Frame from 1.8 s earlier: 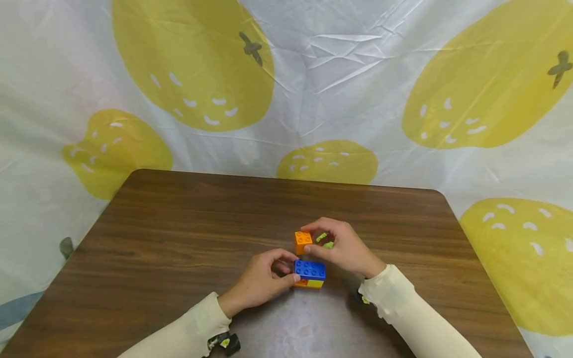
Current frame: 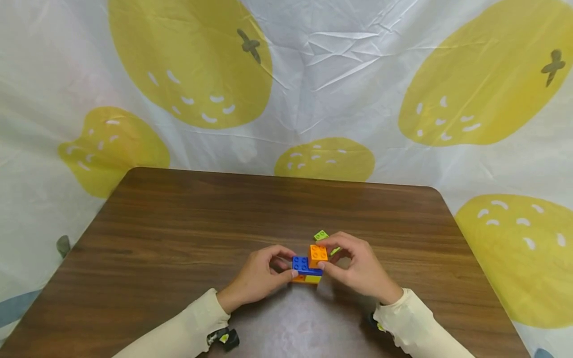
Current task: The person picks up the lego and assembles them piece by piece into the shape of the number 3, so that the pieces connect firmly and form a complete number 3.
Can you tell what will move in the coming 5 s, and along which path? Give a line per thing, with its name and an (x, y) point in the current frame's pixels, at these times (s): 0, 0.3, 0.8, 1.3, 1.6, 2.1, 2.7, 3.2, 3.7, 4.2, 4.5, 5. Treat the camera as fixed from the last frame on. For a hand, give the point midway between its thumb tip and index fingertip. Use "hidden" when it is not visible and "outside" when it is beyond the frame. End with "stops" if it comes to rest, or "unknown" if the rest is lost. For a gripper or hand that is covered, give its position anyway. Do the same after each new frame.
right hand: (318, 251) (319, 250) (320, 255) (319, 256) (319, 255) (319, 258) (318, 257) (319, 256) (328, 246) (331, 238) stops

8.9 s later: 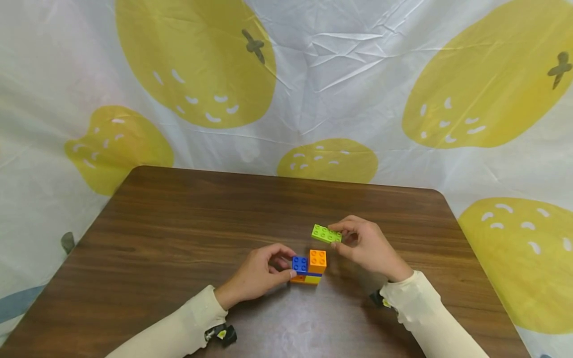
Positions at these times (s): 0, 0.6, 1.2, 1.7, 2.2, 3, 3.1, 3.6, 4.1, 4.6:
lime green lego plate: (327, 235) (325, 235) (321, 241) (315, 247) (311, 253) stops
right hand: (331, 235) (330, 235) (326, 240) (320, 247) (317, 251) stops

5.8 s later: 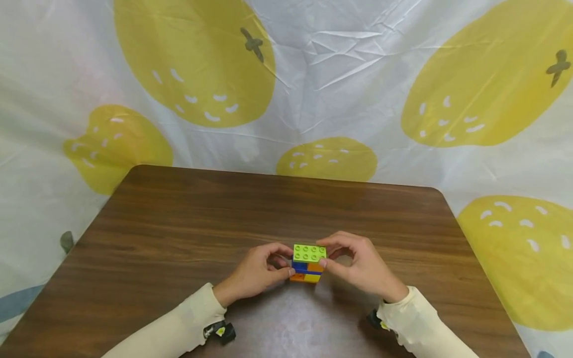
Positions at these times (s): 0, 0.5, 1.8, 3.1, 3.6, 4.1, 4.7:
orange square lego brick: (314, 266) (314, 266) (315, 265) (312, 248) (310, 244) (308, 241) (303, 237)
lime green lego plate: (310, 254) (309, 253) (309, 252) (304, 235) (304, 231) (301, 230) (297, 227)
blue, yellow and orange lego stack: (305, 273) (305, 273) (305, 273) (306, 273) (306, 270) (304, 266) (300, 261)
left hand: (297, 259) (297, 259) (296, 259) (294, 245) (294, 241) (292, 239) (289, 236)
right hand: (319, 250) (320, 256) (320, 259) (319, 244) (318, 243) (315, 241) (311, 237)

